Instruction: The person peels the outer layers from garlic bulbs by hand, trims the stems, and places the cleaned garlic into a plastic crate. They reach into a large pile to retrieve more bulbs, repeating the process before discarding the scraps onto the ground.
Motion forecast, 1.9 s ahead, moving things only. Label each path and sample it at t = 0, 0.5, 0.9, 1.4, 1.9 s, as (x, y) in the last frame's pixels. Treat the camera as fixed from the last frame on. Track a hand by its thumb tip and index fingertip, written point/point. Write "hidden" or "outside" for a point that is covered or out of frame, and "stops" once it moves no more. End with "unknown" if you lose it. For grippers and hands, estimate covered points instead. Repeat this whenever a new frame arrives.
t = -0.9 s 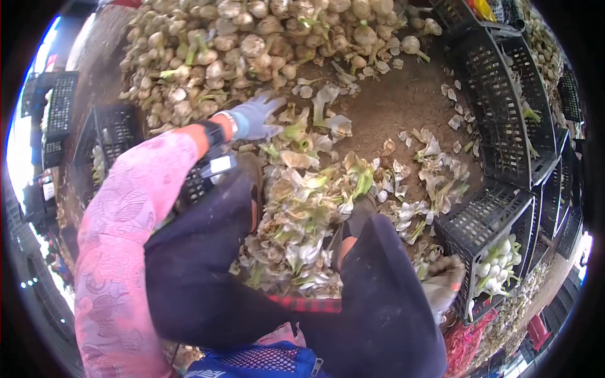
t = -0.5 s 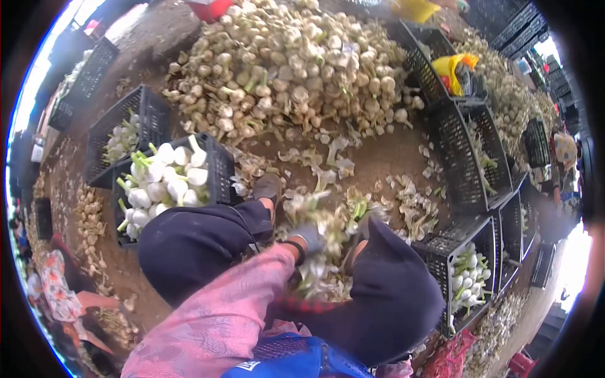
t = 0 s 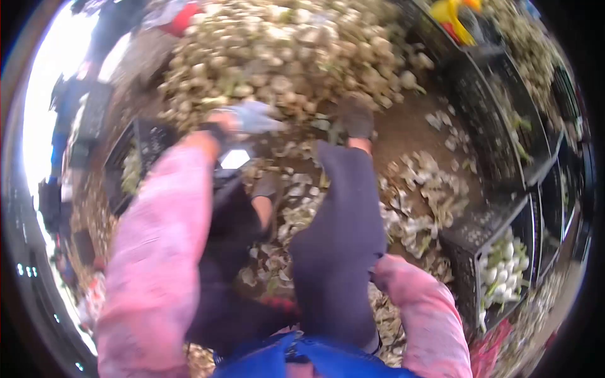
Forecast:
heap of garlic peels and stem scraps: (295, 232) (386, 239) (405, 247) (421, 232) (426, 285)
left hand: (263, 142)/(278, 120) (218, 191)/(212, 172) (250, 189)/(249, 177) (292, 195)/(281, 179) (301, 219)/(299, 209)
right hand: (347, 223)/(350, 217) (350, 277)/(347, 270) (391, 326)/(396, 319) (371, 202)/(380, 184) (401, 335)/(408, 330)

